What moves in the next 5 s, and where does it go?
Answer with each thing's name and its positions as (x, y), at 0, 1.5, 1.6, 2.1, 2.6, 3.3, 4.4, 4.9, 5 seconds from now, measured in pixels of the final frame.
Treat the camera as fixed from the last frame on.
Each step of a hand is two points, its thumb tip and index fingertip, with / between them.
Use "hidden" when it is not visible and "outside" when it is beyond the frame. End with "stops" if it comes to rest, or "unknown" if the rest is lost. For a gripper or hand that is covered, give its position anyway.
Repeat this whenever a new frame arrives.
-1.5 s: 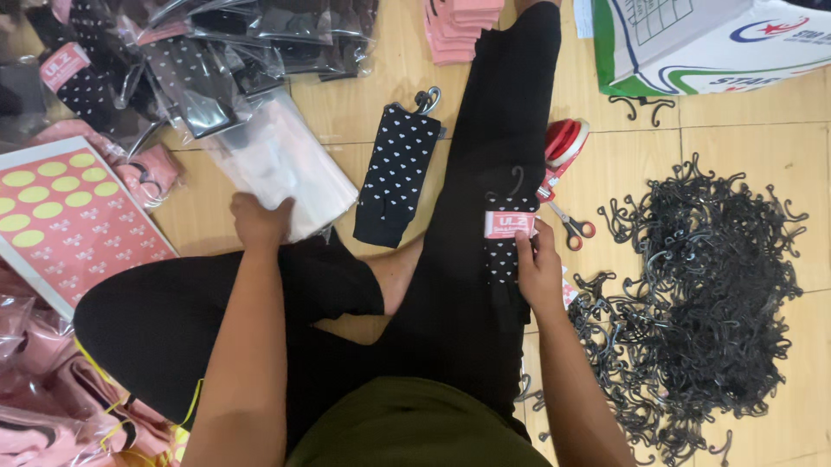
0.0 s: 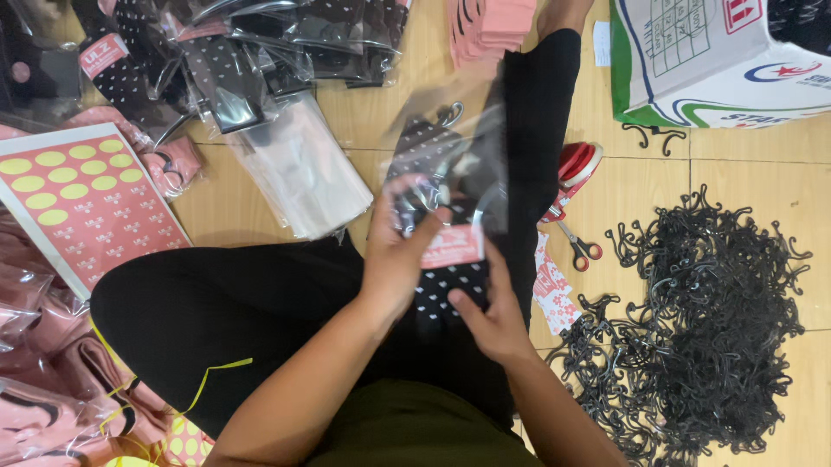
black heart-patterned socks with pink label: (452, 266) (492, 287) (498, 290) (465, 281) (498, 300) (476, 304) (498, 208) (302, 10) (302, 10)
clear plastic bag: (448, 162) (496, 268) (504, 271) (463, 260) (498, 298) (475, 302) (496, 211) (302, 10) (302, 10)
left hand: (443, 212)/(419, 176) (491, 304)/(484, 269) (496, 313)/(492, 271) (468, 248)/(471, 235) (478, 243)/(507, 237) (460, 262)/(488, 236) (350, 241)/(361, 204) (299, 196)/(270, 194) (293, 197)/(282, 197)
right hand: (453, 292)/(483, 233) (540, 228)/(538, 205) (555, 216)/(546, 223) (479, 383)/(481, 368) (564, 251)/(549, 245) (550, 202)/(552, 197) (554, 238)/(545, 200) (432, 89)/(465, 52) (444, 135)/(483, 106)

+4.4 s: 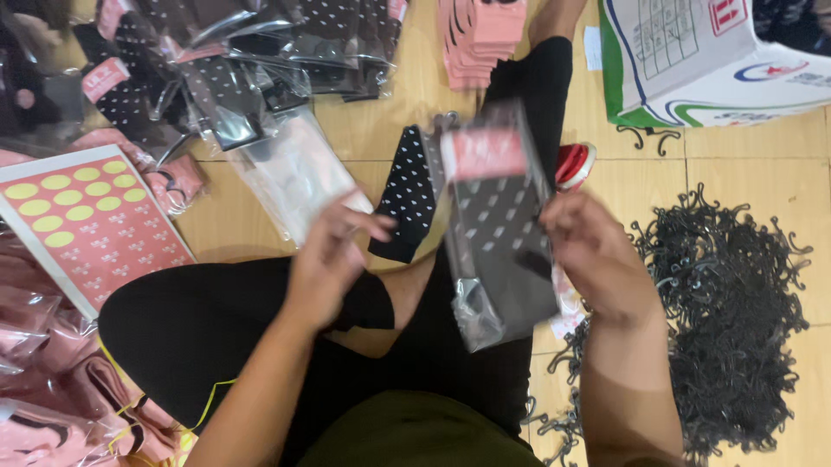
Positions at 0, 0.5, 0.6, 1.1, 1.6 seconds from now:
black heart-patterned socks with pink label: (500, 221) (307, 36) stops
clear plastic bag: (497, 223) (307, 36) stops
black heart-patterned socks with hook: (408, 195) (408, 195) (408, 195) (424, 255) (488, 297)
left hand: (358, 257)/(367, 220) (304, 212)/(276, 210) (298, 212)/(287, 213) (430, 276)/(417, 206) (505, 255)/(493, 243)
right hand: (555, 249)/(545, 212) (433, 108)/(463, 72) (445, 150)/(482, 122) (437, 263)/(450, 251) (535, 325)/(527, 327)

